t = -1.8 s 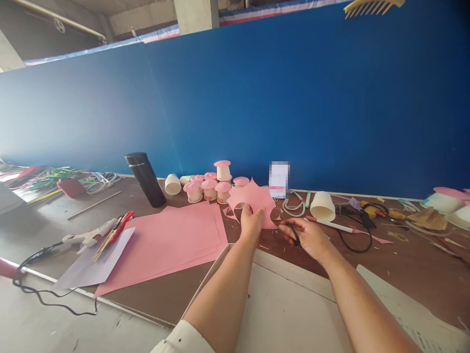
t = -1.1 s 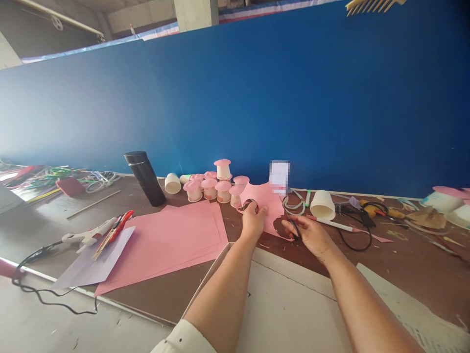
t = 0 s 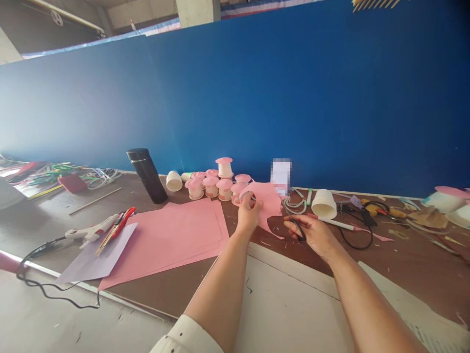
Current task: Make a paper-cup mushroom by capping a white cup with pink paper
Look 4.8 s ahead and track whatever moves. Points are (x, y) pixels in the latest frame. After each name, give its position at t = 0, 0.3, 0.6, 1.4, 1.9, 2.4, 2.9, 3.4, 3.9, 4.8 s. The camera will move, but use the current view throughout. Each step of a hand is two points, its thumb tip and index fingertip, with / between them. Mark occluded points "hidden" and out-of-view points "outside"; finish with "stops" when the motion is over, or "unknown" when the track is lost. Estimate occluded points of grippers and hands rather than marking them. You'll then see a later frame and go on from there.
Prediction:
left hand: (261, 202)/(258, 197) (266, 206)/(264, 206) (265, 205)/(263, 202) (266, 206)/(265, 202) (266, 206)/(265, 201) (264, 207)/(265, 202) (264, 206)/(266, 208) (259, 206)/(262, 204) (256, 203)/(259, 203) (262, 204)/(264, 206)

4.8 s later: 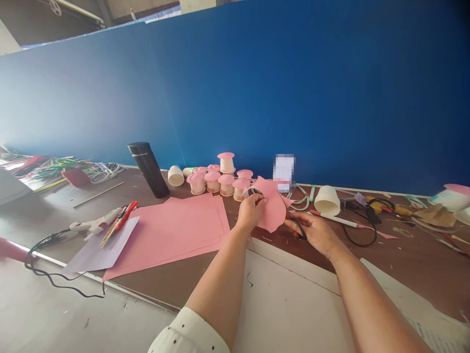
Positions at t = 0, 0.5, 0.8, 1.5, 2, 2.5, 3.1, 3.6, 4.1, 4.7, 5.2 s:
pink paper piece: (272, 205) (270, 205) (269, 206) (270, 206) (287, 192) (285, 187) (267, 191) (264, 194) (270, 194) (268, 196) (272, 197)
black-handled scissors: (295, 224) (294, 223) (293, 223) (294, 223) (304, 213) (308, 210) (294, 215) (294, 218) (294, 218) (293, 217) (298, 214)
left hand: (264, 200)/(267, 201) (263, 200)/(264, 200) (264, 202)/(265, 199) (266, 203)/(267, 199) (272, 196)/(274, 199) (282, 196)/(297, 216) (265, 192)/(263, 191) (268, 196)/(260, 194) (275, 193)/(274, 195) (279, 196)/(276, 198) (283, 199)/(279, 203)
right hand: (285, 223)/(283, 218) (283, 224)/(283, 220) (283, 225)/(282, 221) (283, 222)/(283, 220) (295, 209)/(292, 207) (301, 206)/(294, 203) (286, 216)/(284, 211) (283, 218)/(283, 212) (285, 217)/(283, 210) (284, 218)/(284, 215) (291, 211)/(289, 212)

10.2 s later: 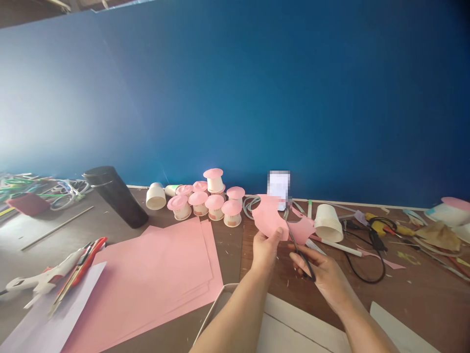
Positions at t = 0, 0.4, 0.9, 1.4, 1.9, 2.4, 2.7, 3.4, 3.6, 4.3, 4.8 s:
pink paper piece: (269, 218) (269, 216) (268, 215) (267, 215) (268, 217) (277, 222) (277, 222) (278, 222) (278, 222) (285, 226) (285, 226)
black-handled scissors: (299, 253) (299, 252) (299, 252) (297, 253) (297, 253) (301, 253) (301, 253) (301, 251) (301, 251) (308, 250) (308, 249)
left hand: (282, 228)/(278, 235) (281, 227)/(278, 234) (279, 225)/(277, 234) (276, 223)/(274, 233) (277, 224)/(276, 232) (287, 230)/(286, 234) (287, 231)/(286, 234) (288, 230)/(287, 235) (287, 231)/(286, 235) (294, 239)/(291, 242) (295, 237)/(292, 242)
right hand: (291, 254)/(287, 246) (292, 254)/(286, 247) (291, 253)/(286, 247) (290, 254)/(286, 248) (289, 254)/(284, 249) (292, 252)/(288, 244) (292, 251)/(288, 245) (292, 251)/(288, 245) (291, 251)/(288, 246) (297, 250)/(296, 241) (297, 249)/(295, 241)

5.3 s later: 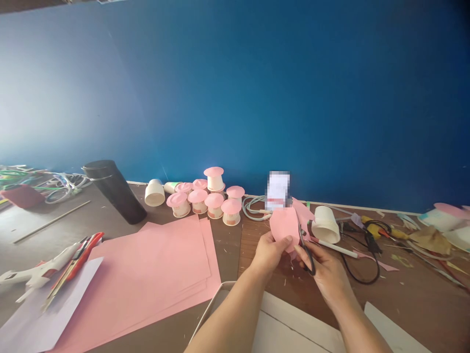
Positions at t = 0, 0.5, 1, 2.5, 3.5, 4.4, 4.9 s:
pink paper piece: (284, 225) (283, 224) (283, 222) (289, 225) (288, 222) (279, 215) (270, 216)
black-handled scissors: (305, 249) (307, 249) (308, 250) (310, 250) (311, 247) (306, 248) (294, 250)
left hand: (294, 236)/(290, 242) (292, 233)/(290, 237) (289, 232)/(286, 236) (296, 238)/(291, 242) (289, 233)/(287, 237) (273, 222)/(271, 230) (270, 220)/(272, 228)
right hand: (296, 248)/(294, 241) (297, 247)/(294, 239) (298, 248)/(296, 240) (301, 245)/(298, 245) (301, 245)/(298, 240) (297, 248)/(294, 241) (286, 251)/(283, 242)

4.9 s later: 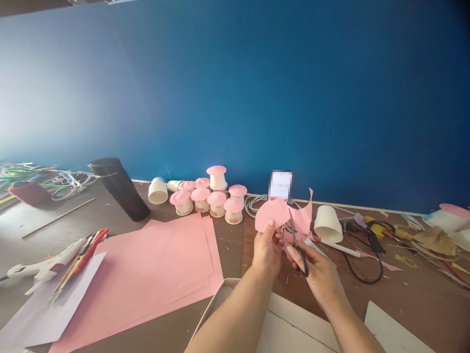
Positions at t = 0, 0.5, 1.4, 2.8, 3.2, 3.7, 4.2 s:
pink paper piece: (272, 215) (263, 220) (266, 221) (264, 219) (264, 217) (264, 216) (270, 221)
black-handled scissors: (297, 248) (286, 251) (291, 249) (291, 249) (290, 249) (289, 250) (295, 250)
left hand: (273, 219)/(275, 227) (273, 221)/(273, 233) (279, 225)/(278, 234) (275, 224)/(275, 232) (275, 222)/(273, 229) (275, 219)/(275, 226) (287, 226)/(284, 233)
right hand: (288, 249)/(285, 241) (278, 253)/(273, 246) (283, 250)/(279, 242) (282, 254)/(280, 242) (281, 254)/(279, 243) (282, 253)/(278, 243) (286, 249)/(283, 240)

